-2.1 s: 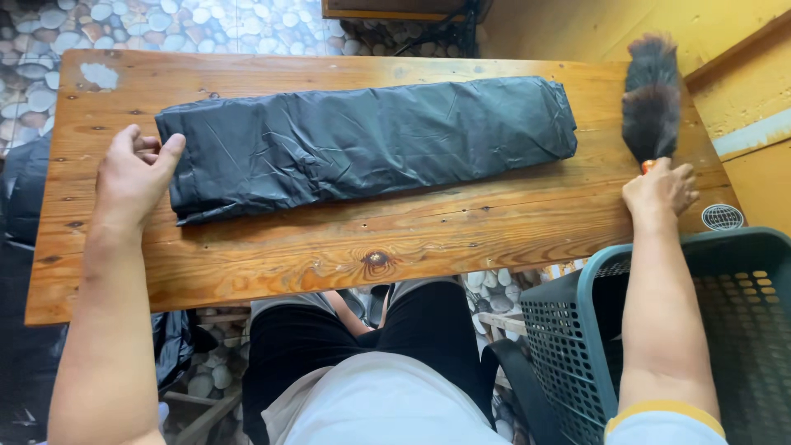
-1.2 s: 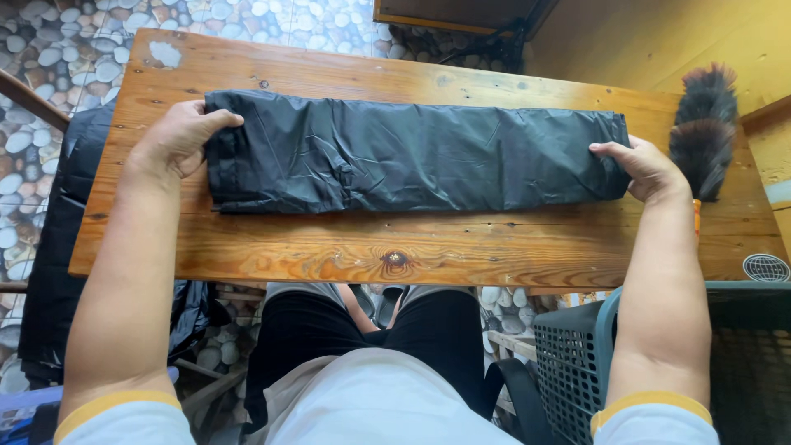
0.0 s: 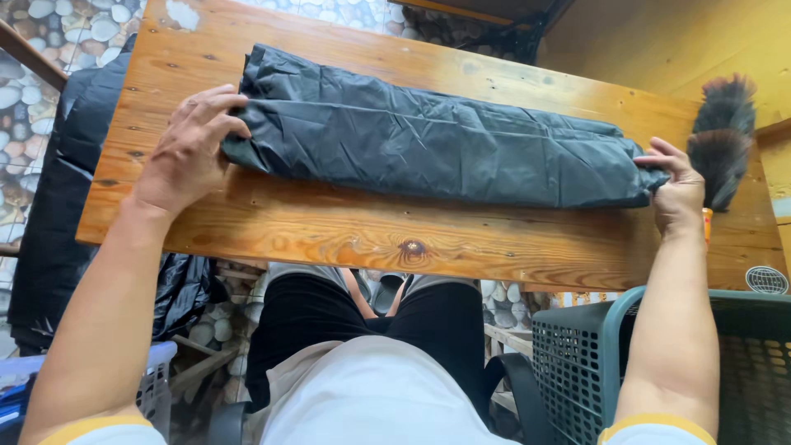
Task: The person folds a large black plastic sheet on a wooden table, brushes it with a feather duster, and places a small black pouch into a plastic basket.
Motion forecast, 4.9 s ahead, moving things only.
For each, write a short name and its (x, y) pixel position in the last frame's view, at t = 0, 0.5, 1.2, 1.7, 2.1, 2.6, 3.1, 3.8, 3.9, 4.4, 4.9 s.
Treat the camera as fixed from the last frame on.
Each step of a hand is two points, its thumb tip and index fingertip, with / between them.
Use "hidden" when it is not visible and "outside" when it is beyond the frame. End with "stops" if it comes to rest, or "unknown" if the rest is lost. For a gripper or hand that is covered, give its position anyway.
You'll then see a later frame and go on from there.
folded black plastic sheet: (439, 142) (435, 144) (432, 142) (427, 141) (437, 140) (445, 142) (447, 145) (478, 146) (477, 147) (482, 151) (485, 151)
left hand: (220, 140)/(239, 136) (365, 136)/(359, 91) (310, 99)/(296, 63) (293, 90)/(287, 60) (277, 76)/(270, 50) (242, 121)/(213, 148) (287, 138)/(244, 130) (316, 168)/(307, 116) (320, 176)/(324, 122) (345, 162)/(350, 113) (379, 119)/(372, 96)
right hand: (644, 168)/(647, 162) (494, 153)/(509, 119) (552, 152)/(562, 130) (447, 131)/(463, 101) (311, 124)/(317, 91) (312, 126)/(320, 94) (311, 124)/(322, 95) (361, 89)/(361, 58) (383, 78)/(387, 51) (357, 155)/(356, 123) (384, 138)/(382, 112)

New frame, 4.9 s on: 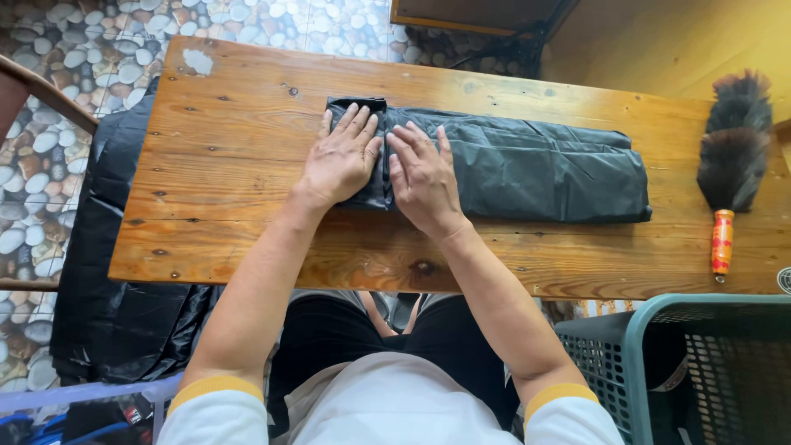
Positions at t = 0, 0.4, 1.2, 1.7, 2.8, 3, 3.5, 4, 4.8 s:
folded black plastic sheet: (488, 166) (491, 164) (492, 165) (496, 165) (524, 167) (525, 166) (521, 165) (514, 166) (504, 167)
left hand: (383, 142)/(376, 120) (368, 135)/(361, 103) (364, 171)/(331, 158) (379, 176)/(346, 144) (422, 196)/(423, 140) (424, 204)/(429, 145) (418, 216)/(430, 162) (414, 211)/(429, 169) (451, 176)/(444, 159)
right hand: (388, 161)/(384, 137) (381, 172)/(378, 147) (383, 169)/(378, 144) (392, 168)/(383, 136) (455, 143)/(444, 141) (452, 143)/(455, 139) (456, 160)/(465, 132) (442, 169)/(450, 145) (543, 161)/(541, 141)

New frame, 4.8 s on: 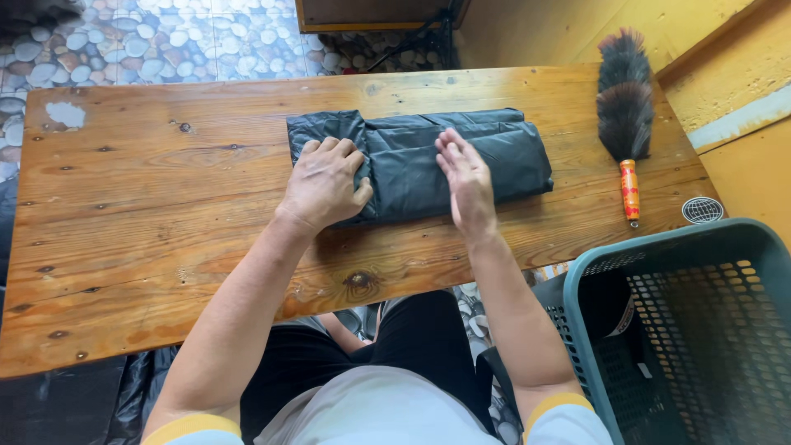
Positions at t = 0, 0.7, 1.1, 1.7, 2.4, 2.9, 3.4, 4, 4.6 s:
folded black plastic sheet: (418, 164) (418, 164) (422, 164) (423, 161) (431, 154) (385, 154) (379, 158) (372, 159) (368, 157)
left hand: (368, 183)/(359, 167) (405, 180)/(381, 155) (406, 182)/(380, 156) (407, 176)/(380, 154) (426, 171)/(436, 145) (416, 186)/(425, 153) (372, 92)/(379, 73) (375, 218)/(340, 162) (356, 210)/(335, 154)
right hand: (451, 151)/(447, 133) (508, 193)/(502, 198) (488, 177)/(503, 190) (452, 173)/(469, 176) (456, 177)/(467, 178) (453, 192)/(444, 165) (439, 205)/(416, 150) (400, 219)/(387, 152) (392, 217)/(364, 173)

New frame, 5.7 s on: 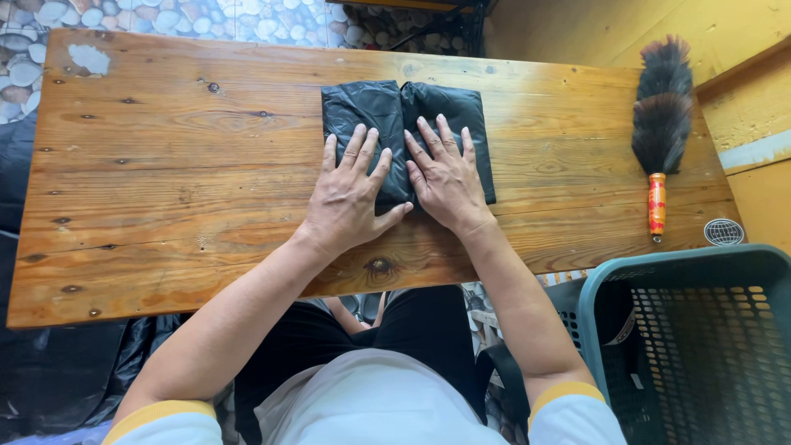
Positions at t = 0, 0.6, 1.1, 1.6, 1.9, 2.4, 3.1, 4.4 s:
folded black plastic sheet: (405, 141) (406, 143) (403, 141) (406, 138) (391, 128) (360, 130) (385, 123) (354, 173)
right hand: (406, 163)/(402, 133) (406, 164)/(399, 133) (431, 147)/(439, 114) (461, 165)/(473, 150) (409, 180)/(449, 136) (377, 207)/(359, 155) (387, 141)/(410, 122) (354, 103)/(375, 136)

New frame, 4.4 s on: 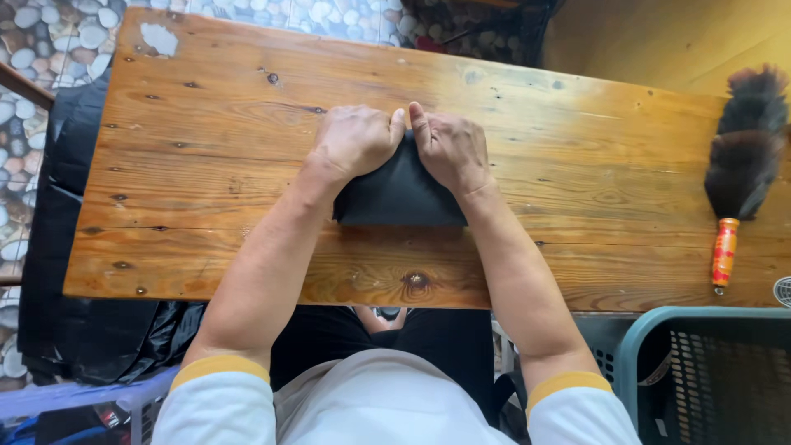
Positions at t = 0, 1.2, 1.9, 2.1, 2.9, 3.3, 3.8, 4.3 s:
folded black plastic sheet: (402, 179) (400, 184) (405, 181) (404, 184) (402, 188) (391, 191) (376, 200) (349, 188)
left hand: (402, 110)/(377, 143) (404, 122)/(385, 144) (401, 120)/(384, 143) (401, 131)/(384, 147) (404, 124)/(386, 147) (373, 124)/(360, 123) (352, 168)/(319, 159) (205, 239)/(205, 209)
right hand: (414, 109)/(428, 144) (410, 115)/(424, 145) (418, 110)/(426, 124) (386, 153)/(403, 114) (401, 133)/(398, 123) (401, 130)/(411, 151) (373, 142)/(398, 160) (316, 133)/(355, 147)

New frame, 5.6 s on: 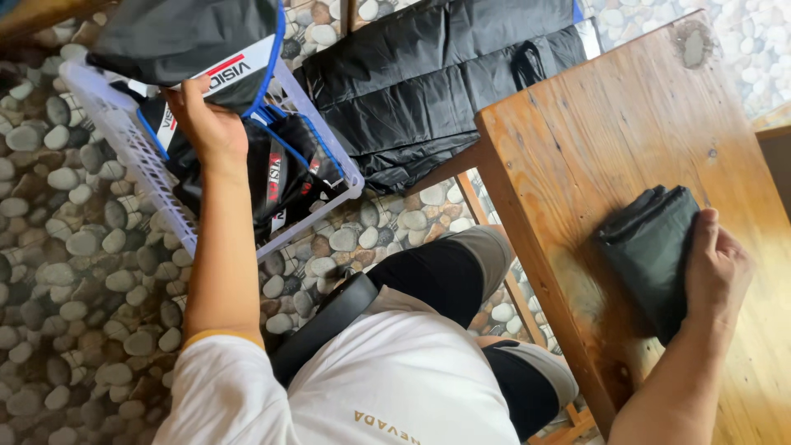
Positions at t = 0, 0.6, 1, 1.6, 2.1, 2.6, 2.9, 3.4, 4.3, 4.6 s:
folded black plastic sheet: (651, 257) (703, 340) (731, 404) (764, 443) outside outside outside outside (750, 377) (750, 389)
black pouch with blue zipper and white label: (192, 43) (651, 181) (665, 249) (663, 228) (741, 254) outside outside outside outside outside
left hand: (210, 84)/(193, 67) (644, 187)/(638, 171) (656, 274)/(687, 217) (717, 312)/(713, 298) outside outside outside outside outside outside
right hand: (713, 210)/(706, 258) outside/(742, 341) (765, 383)/(748, 402) outside outside outside outside outside (779, 389)/outside outside

